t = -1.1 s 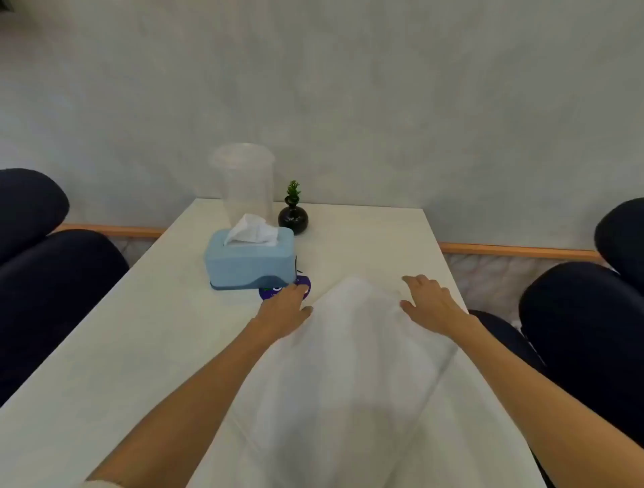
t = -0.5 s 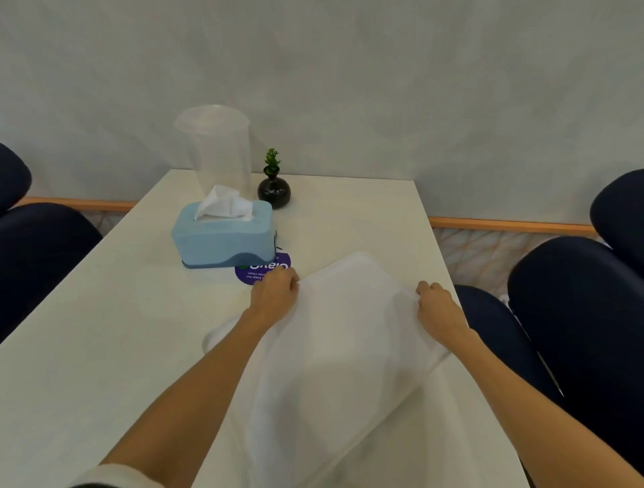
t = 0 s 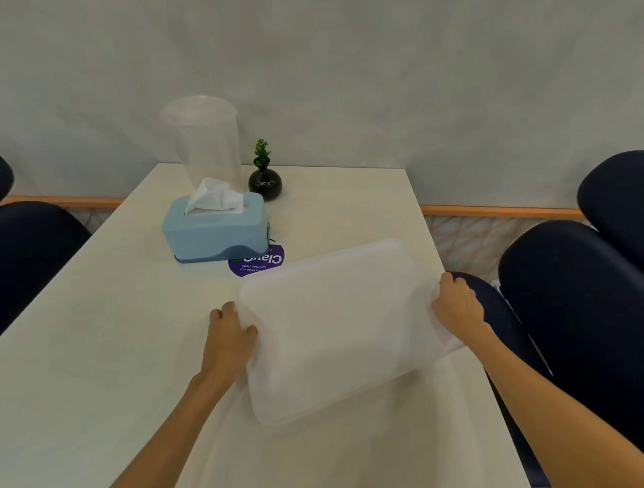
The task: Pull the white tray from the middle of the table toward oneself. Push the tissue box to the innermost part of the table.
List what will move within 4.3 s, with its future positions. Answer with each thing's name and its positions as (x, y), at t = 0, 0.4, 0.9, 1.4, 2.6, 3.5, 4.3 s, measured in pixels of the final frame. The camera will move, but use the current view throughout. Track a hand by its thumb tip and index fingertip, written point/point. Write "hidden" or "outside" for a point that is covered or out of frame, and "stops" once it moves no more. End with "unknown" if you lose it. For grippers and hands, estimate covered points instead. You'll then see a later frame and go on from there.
white rectangular tray: (342, 324) (348, 325) (343, 309) (346, 320) (347, 339) stops
light blue tissue box: (217, 226) (217, 226) (217, 226) (217, 226) (211, 206) (223, 191) (357, 175)
left hand: (251, 325)/(235, 306) (244, 313)/(242, 300) (244, 290)/(247, 281) (250, 298)/(249, 289) (175, 194)/(178, 206) (198, 196)/(202, 202) (326, 173)/(317, 190)
right hand: (441, 298)/(446, 283) (443, 302)/(449, 295) (450, 312)/(455, 311) (454, 325)/(462, 319) (271, 202)/(281, 209) (274, 200)/(289, 185) (384, 170)/(388, 174)

